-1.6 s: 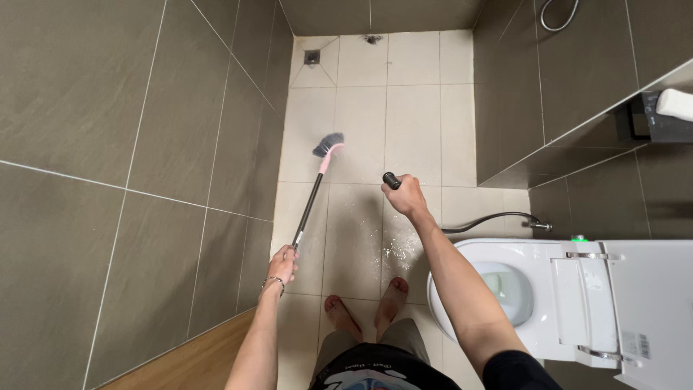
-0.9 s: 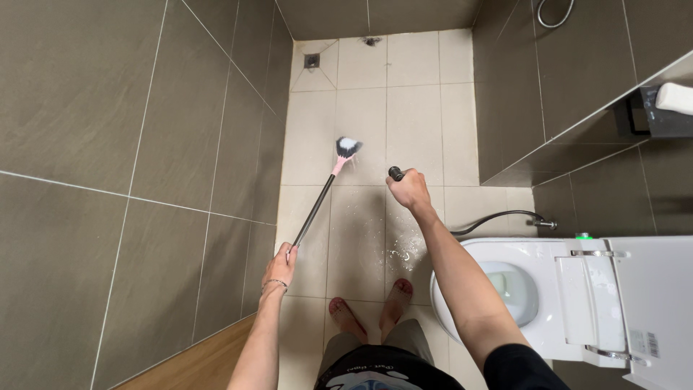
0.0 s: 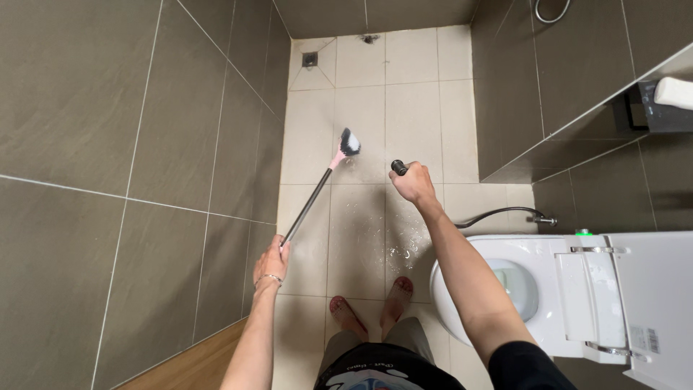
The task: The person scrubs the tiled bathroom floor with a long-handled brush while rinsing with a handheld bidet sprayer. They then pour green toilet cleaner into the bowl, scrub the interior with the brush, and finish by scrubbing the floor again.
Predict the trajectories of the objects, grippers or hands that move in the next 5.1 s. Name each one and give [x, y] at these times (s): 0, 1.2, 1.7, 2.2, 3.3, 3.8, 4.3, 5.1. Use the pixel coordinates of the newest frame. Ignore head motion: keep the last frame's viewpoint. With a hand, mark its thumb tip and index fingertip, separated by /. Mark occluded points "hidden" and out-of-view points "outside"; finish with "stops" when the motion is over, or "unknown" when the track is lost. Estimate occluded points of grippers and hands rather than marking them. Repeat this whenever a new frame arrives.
long-handled pink and black scrub brush: [316, 193] [299, 174] [303, 174] [302, 175] [277, 198] stops
black handheld bidet sprayer with hose: [404, 172] [402, 169] [403, 171] [401, 179] [388, 181] [380, 184] [381, 183] [378, 176]
left hand: [288, 243]/[283, 243] [264, 225]/[257, 221] [266, 224]/[260, 219] [267, 227]/[262, 223] [265, 254]/[257, 254] [266, 255]/[259, 255] stops
right hand: [393, 174]/[404, 184] [392, 170]/[402, 181] [393, 173]/[403, 179] [390, 181]/[400, 188] [378, 183]/[387, 190] [370, 185]/[380, 192] [372, 185]/[381, 193] [370, 179]/[378, 187]

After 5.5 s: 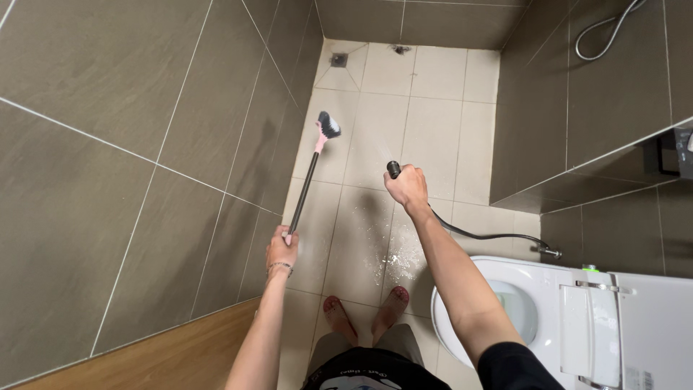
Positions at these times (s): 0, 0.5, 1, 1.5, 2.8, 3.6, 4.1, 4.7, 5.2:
long-handled pink and black scrub brush: [306, 183] [331, 173] [333, 172] [334, 171] [335, 171] [348, 171] [362, 175] [328, 190] [321, 189]
black handheld bidet sprayer with hose: [398, 174] [399, 178] [401, 177] [401, 178] [398, 176] [418, 173] [451, 177] [396, 214] [392, 200]
left hand: [296, 234]/[290, 231] [319, 213]/[313, 209] [323, 207]/[317, 205] [324, 206]/[319, 206] [325, 204]/[320, 204] [335, 204]/[330, 204] [346, 207]/[341, 206] [316, 224]/[310, 224] [309, 226]/[303, 226]
right hand: [389, 176]/[395, 184] [389, 178]/[396, 188] [391, 178]/[398, 189] [391, 179]/[398, 189] [388, 176]/[395, 186] [409, 171]/[414, 183] [443, 174]/[445, 188] [387, 214]/[394, 223] [383, 200]/[390, 209]

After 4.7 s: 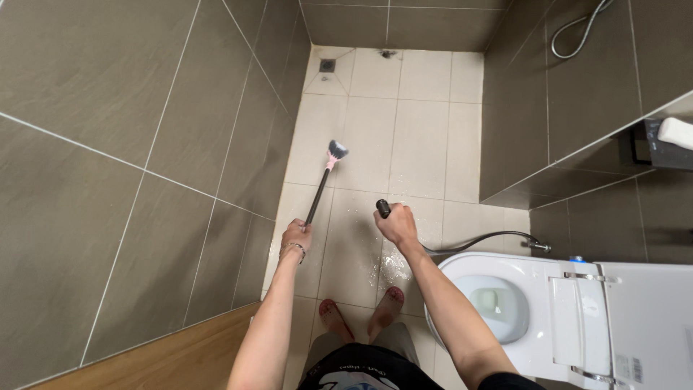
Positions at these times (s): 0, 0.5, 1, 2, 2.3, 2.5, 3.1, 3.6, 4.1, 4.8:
black handheld bidet sprayer with hose: [388, 212] [382, 199] [382, 201] [380, 201] [379, 204] [381, 201] [381, 200] [383, 194] stops
right hand: [378, 212]/[386, 221] [374, 198]/[381, 207] [372, 200]/[381, 209] [372, 201]/[380, 208] [371, 203]/[380, 211] [372, 201]/[381, 209] [372, 200]/[380, 208] [375, 194]/[382, 202] stops

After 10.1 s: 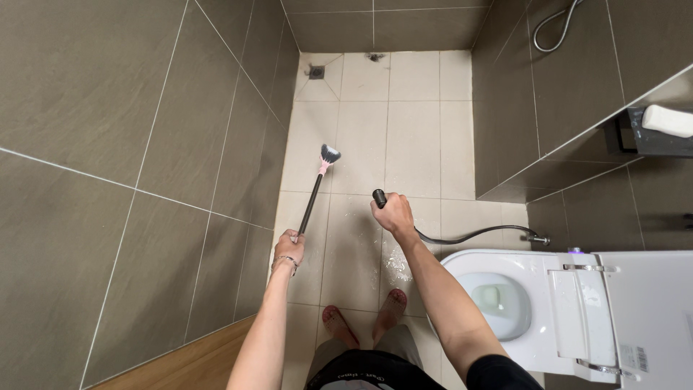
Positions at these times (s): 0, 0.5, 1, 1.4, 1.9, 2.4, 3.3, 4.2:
black handheld bidet sprayer with hose: [383, 203] [384, 202] [385, 202] [385, 201] [385, 201] [389, 201] [400, 208] [401, 206]
right hand: [375, 202]/[383, 211] [376, 202]/[384, 210] [376, 201]/[385, 210] [377, 201]/[385, 211] [377, 202]/[386, 211] [380, 201]/[387, 210] [392, 209]/[401, 215] [391, 206]/[399, 215]

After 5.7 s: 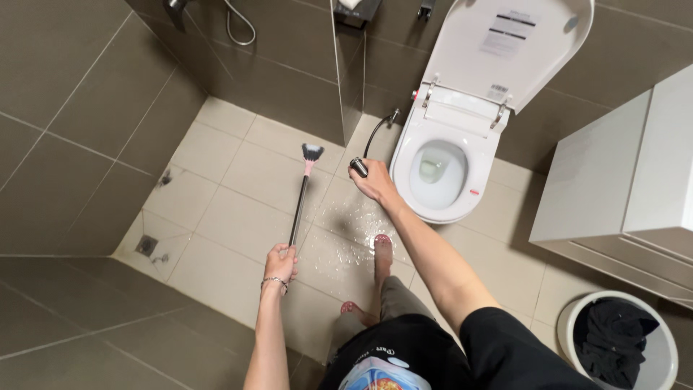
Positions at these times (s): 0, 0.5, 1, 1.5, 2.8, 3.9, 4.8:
long-handled pink and black scrub brush: [300, 205] [309, 194] [315, 187] [310, 186] [299, 146] [347, 147] [337, 109]
black handheld bidet sprayer with hose: [363, 171] [407, 53] outside outside outside stops
left hand: [294, 247]/[291, 246] [303, 233]/[302, 234] [308, 222]/[306, 227] [303, 221]/[300, 224] [304, 148]/[299, 144] [357, 129]/[351, 130] [343, 129]/[337, 112]
right hand: [351, 170]/[356, 173] [398, 75]/[410, 60] [444, 1]/outside [444, 9]/outside [422, 130]/[423, 118] [390, 156]/[387, 151] [391, 131]/[390, 124]

